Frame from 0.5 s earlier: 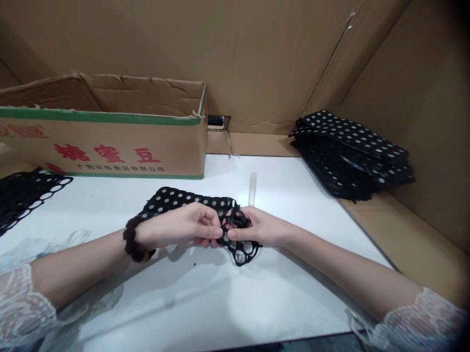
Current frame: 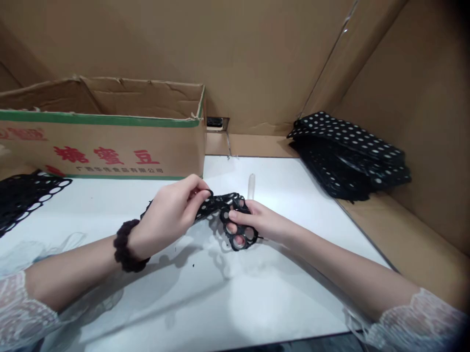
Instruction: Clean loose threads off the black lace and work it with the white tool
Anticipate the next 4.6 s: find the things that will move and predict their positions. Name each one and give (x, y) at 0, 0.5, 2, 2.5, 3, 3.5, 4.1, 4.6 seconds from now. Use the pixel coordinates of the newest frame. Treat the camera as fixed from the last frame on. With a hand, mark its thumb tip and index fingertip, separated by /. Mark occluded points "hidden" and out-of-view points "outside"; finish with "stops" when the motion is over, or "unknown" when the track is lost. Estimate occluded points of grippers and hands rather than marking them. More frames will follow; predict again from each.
black perforated lace strip: (214, 208) (204, 208) (202, 213) (205, 221) (192, 230) (190, 229) (187, 224) (182, 223)
left hand: (207, 193)/(205, 194) (219, 225)/(219, 226) (171, 151)/(169, 143) (195, 194)/(186, 196) (204, 209)/(207, 202) (206, 212)/(204, 208) (193, 193)/(195, 196) (106, 97)/(104, 98)
right hand: (230, 213)/(233, 220) (225, 211)/(233, 227) (237, 201)/(242, 207) (234, 205)/(236, 204) (213, 220)/(220, 217) (211, 212)/(215, 219) (215, 212)/(214, 218) (207, 222)/(214, 220)

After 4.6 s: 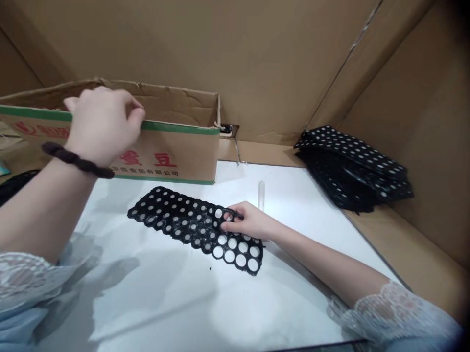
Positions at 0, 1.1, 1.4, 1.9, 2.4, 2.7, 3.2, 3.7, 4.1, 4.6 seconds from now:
black perforated lace strip: (198, 226) (205, 231) (205, 224) (202, 222) (203, 224) (208, 221) (206, 222) (203, 220) (206, 212) (208, 209)
left hand: (145, 104)/(138, 104) (214, 218)/(210, 224) (203, 207)/(199, 214) (179, 151)/(175, 156) (185, 132)/(179, 126) (223, 236)/(205, 232) (186, 178)/(184, 176) (176, 141)/(163, 138) (218, 235)/(208, 236) (216, 227)/(205, 237)
right hand: (224, 227)/(229, 225) (225, 224)/(228, 223) (227, 221)/(231, 222) (225, 222)/(229, 224) (224, 224)/(230, 233) (223, 232)/(228, 234) (229, 232)/(227, 230) (226, 224)/(222, 232) (228, 241)/(240, 231) (224, 235)/(230, 234)

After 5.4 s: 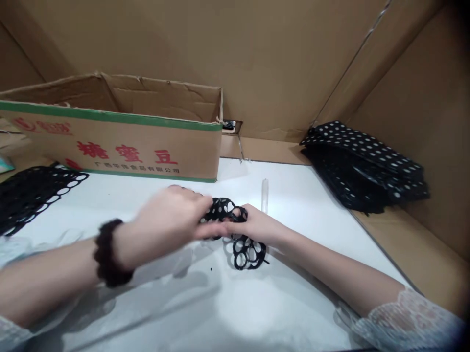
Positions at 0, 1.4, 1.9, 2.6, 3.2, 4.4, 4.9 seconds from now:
black perforated lace strip: (219, 212) (214, 216) (224, 219) (223, 218) (220, 223) (215, 215) (220, 214)
small black lace ring: hidden hidden hidden (210, 181) hidden (144, 78) hidden
left hand: (215, 214)/(193, 206) (137, 102)/(144, 92) (226, 204)/(213, 206) (210, 181)/(211, 181) (230, 203)/(230, 202) (154, 96)/(152, 80) (202, 162)/(206, 154)
right hand: (222, 228)/(230, 231) (224, 231)/(223, 235) (233, 213)/(234, 214) (233, 209)/(234, 207) (233, 204)/(235, 208) (233, 206)/(237, 208) (249, 211)/(235, 194)

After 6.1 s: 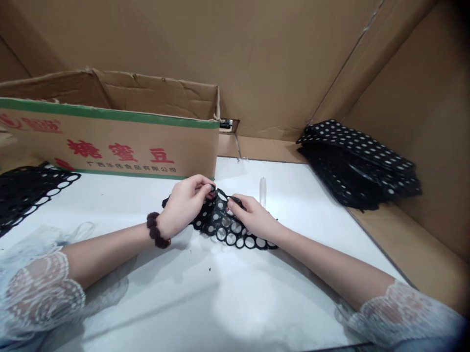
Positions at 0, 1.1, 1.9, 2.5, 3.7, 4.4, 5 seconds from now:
left hand: (210, 181)/(212, 184) (227, 214)/(230, 211) (151, 104)/(150, 96) (206, 184)/(204, 189) (204, 165)/(201, 165) (222, 191)/(225, 196) (192, 137)/(183, 133)
right hand: (229, 203)/(231, 213) (228, 211)/(229, 217) (225, 220)/(227, 221) (227, 219)/(229, 219) (227, 208)/(230, 209) (228, 211)/(222, 205) (226, 210)/(227, 212)

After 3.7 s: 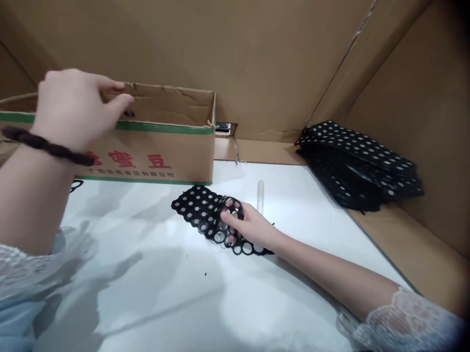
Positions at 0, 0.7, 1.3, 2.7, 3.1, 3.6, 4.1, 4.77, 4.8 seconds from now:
left hand: (198, 171)/(196, 171) (217, 196)/(221, 200) (185, 144)/(177, 140) (176, 144)/(172, 145) (187, 148)/(171, 154) (207, 216)/(203, 224) (173, 137)/(179, 128) (219, 203)/(213, 210) (219, 203)/(213, 209)
right hand: (222, 213)/(226, 214) (223, 215)/(218, 209) (221, 214)/(223, 216) (222, 221)/(230, 225) (221, 229)/(229, 227) (224, 223)/(227, 224) (224, 211)/(222, 209) (235, 216)/(234, 206) (231, 216)/(230, 211)

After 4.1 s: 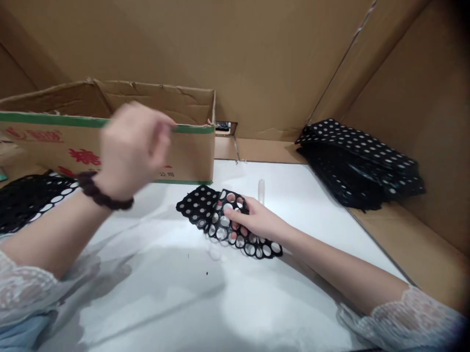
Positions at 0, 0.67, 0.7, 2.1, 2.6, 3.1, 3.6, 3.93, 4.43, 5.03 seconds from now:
small black lace ring: hidden hidden hidden (200, 179) hidden hidden hidden hidden hidden (163, 150)
left hand: (173, 136)/(179, 127) (220, 202)/(213, 209) (219, 202)/(214, 209) (200, 181)/(202, 183) (219, 218)/(219, 220) (204, 192)/(205, 194) (213, 212)/(211, 216) (212, 209)/(209, 211) (209, 225)/(200, 226) (176, 172)/(173, 169)
right hand: (224, 210)/(223, 208) (236, 216)/(235, 206) (232, 215)/(230, 210) (223, 211)/(229, 218) (219, 225)/(230, 225) (222, 212)/(224, 218) (221, 217)/(228, 220) (223, 219)/(226, 222) (217, 234)/(219, 222) (221, 231)/(222, 220)

